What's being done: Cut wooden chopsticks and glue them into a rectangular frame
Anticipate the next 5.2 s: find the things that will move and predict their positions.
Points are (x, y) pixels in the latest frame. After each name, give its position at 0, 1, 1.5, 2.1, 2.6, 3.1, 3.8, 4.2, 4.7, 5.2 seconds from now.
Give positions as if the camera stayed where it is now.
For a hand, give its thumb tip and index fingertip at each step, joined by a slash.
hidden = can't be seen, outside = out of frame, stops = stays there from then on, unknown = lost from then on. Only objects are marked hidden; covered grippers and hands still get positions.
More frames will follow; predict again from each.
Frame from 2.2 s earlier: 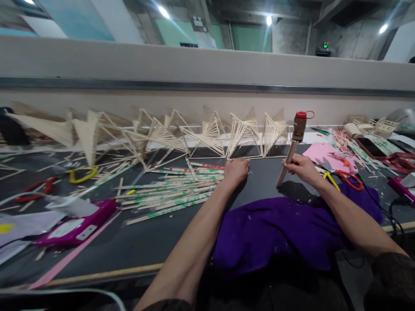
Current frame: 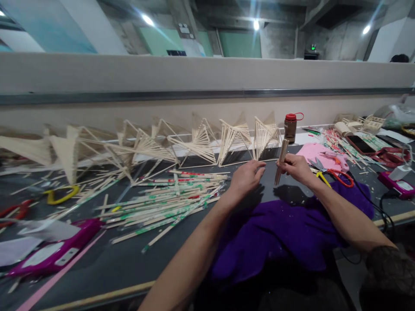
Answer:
bundle of bare wooden chopsticks: (281, 162) (276, 169) (253, 160) (256, 159) (252, 173) (251, 174) (249, 173) (249, 172) stops
left hand: (263, 168)/(266, 165) (281, 177)/(281, 179) (260, 165)/(261, 164) (265, 165)/(264, 166) (239, 156)/(240, 154) (237, 156)/(239, 155) (236, 156)/(237, 156) (238, 157)/(239, 156) (244, 157)/(245, 156) (244, 157)/(244, 157)
right hand: (277, 164)/(279, 170) (272, 166)/(275, 172) (271, 177)/(271, 184) (264, 187)/(269, 191) (269, 196)/(272, 199) (270, 196)/(274, 200) (268, 192)/(270, 196) (269, 189)/(270, 193) (267, 189)/(272, 194) (267, 190)/(268, 194)

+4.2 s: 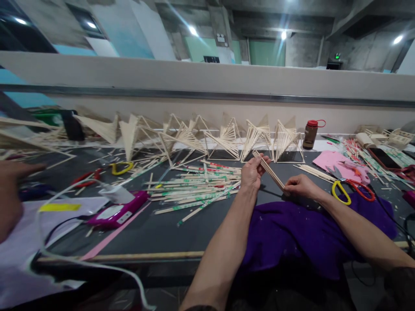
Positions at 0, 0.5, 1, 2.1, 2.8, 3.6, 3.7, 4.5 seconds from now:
right hand: (286, 190)/(286, 194) (285, 189)/(288, 195) (284, 190)/(285, 194) (325, 170)/(322, 171) (316, 182)/(313, 181) (323, 175)/(320, 174) (321, 178)/(319, 176) (315, 176)/(311, 177)

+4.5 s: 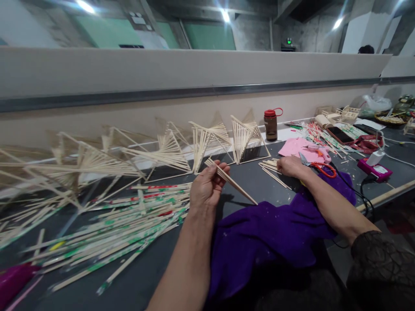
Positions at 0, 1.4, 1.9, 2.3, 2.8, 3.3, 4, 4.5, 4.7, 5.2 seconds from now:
bundle of bare wooden chopsticks: (231, 181) (245, 198) (244, 201) (244, 206) (245, 208) (242, 209) (237, 207) (238, 208) (239, 208) (235, 205)
single wooden chopstick: (275, 167) (263, 145) (244, 148) (234, 145) (225, 148) (223, 147) (219, 144) (218, 139) (224, 144) (248, 166)
left hand: (216, 166)/(218, 163) (268, 195)/(269, 196) (268, 199)/(269, 200) (269, 206)/(269, 208) (269, 206)/(269, 206) (267, 206)/(268, 205) (263, 202)/(267, 201) (264, 203)/(266, 203) (264, 203)/(267, 203) (258, 200)/(265, 198)
right hand: (283, 168)/(280, 169) (261, 152)/(264, 152) (243, 147)/(245, 148) (234, 147)/(234, 148) (228, 147)/(226, 150) (227, 149)/(226, 152) (225, 149)/(225, 152) (226, 143)/(224, 146) (233, 150)/(232, 152) (248, 166)/(249, 169)

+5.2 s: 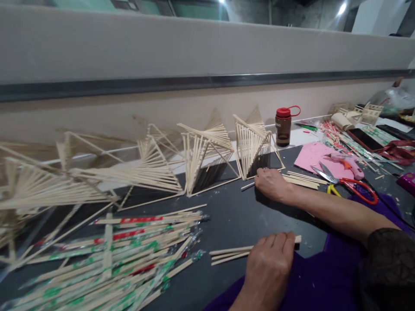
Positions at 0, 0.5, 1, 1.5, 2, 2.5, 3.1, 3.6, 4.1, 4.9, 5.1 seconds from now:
bundle of bare wooden chopsticks: (253, 251) (253, 247) (253, 251) (254, 252) (254, 252) (255, 251) (214, 202) (211, 203) (221, 205) (206, 185) (222, 196)
single wooden chopstick: (261, 181) (262, 176) (263, 177) (264, 176) (264, 176) (265, 176) (263, 175) (263, 178) (261, 182) (291, 211) (281, 197)
left hand: (284, 242)/(292, 236) (287, 242)/(292, 234) (286, 241)/(293, 238) (288, 242)/(293, 240) (288, 242)/(293, 238) (290, 244)/(294, 244) (235, 189)/(234, 193) (231, 193)/(231, 193) (244, 197)/(244, 191) (162, 161)/(167, 156) (191, 174)/(194, 170)
right hand: (261, 181)/(261, 183) (261, 179)/(260, 181) (264, 177)/(262, 180) (265, 176)/(264, 179) (265, 175)/(263, 178) (265, 175)/(264, 177) (265, 174)/(264, 177) (263, 177)/(262, 180) (259, 180)/(257, 182) (261, 198)/(258, 200) (255, 217)/(254, 219)

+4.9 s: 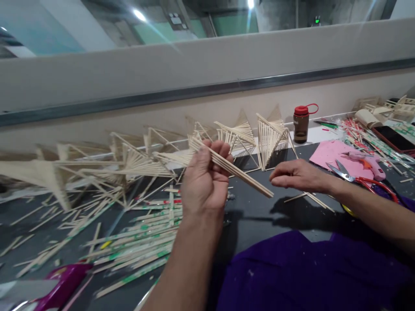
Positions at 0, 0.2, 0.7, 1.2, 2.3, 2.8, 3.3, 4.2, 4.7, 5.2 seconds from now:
bundle of bare wooden chopsticks: (232, 168) (243, 178) (255, 198) (268, 218) stops
single wooden chopstick: (298, 197) (291, 184) (277, 161) (284, 166) stops
left hand: (204, 146)/(207, 143) (222, 158)/(224, 155) (231, 185)/(236, 175) (277, 197)/(282, 193) (260, 177)/(262, 175) stops
right hand: (273, 182)/(271, 185) (268, 198)/(267, 200) (293, 165)/(292, 167) (306, 161)/(303, 164) (304, 163)/(303, 167) (305, 164)/(304, 167) (303, 163)/(303, 167) (312, 161)/(309, 162) (305, 162)/(303, 165) (305, 161)/(303, 164)

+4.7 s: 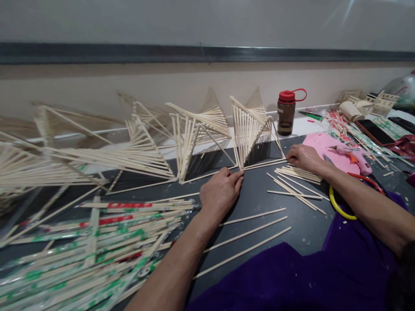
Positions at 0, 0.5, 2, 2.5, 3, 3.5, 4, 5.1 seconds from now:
single wooden chopstick: (266, 165) (265, 165) (263, 167) (261, 178) outside (249, 268) (252, 273) (246, 267)
scissors with red and yellow handles: (346, 181) (346, 181) (346, 181) (346, 181) (346, 181) (344, 181) (339, 180) (329, 143)
left hand: (241, 177)/(241, 173) (241, 178)/(242, 174) (231, 171)/(232, 162) (273, 181)/(275, 186) (330, 246)/(306, 238) (262, 218)/(259, 219) (266, 222)/(263, 220) (256, 222)/(252, 220)
right hand: (291, 158)/(289, 162) (291, 158)/(289, 161) (289, 156)/(290, 159) (274, 178)/(275, 177) (345, 266)/(327, 244) (321, 191)/(320, 190) (318, 179)/(317, 174) (363, 161)/(359, 138)

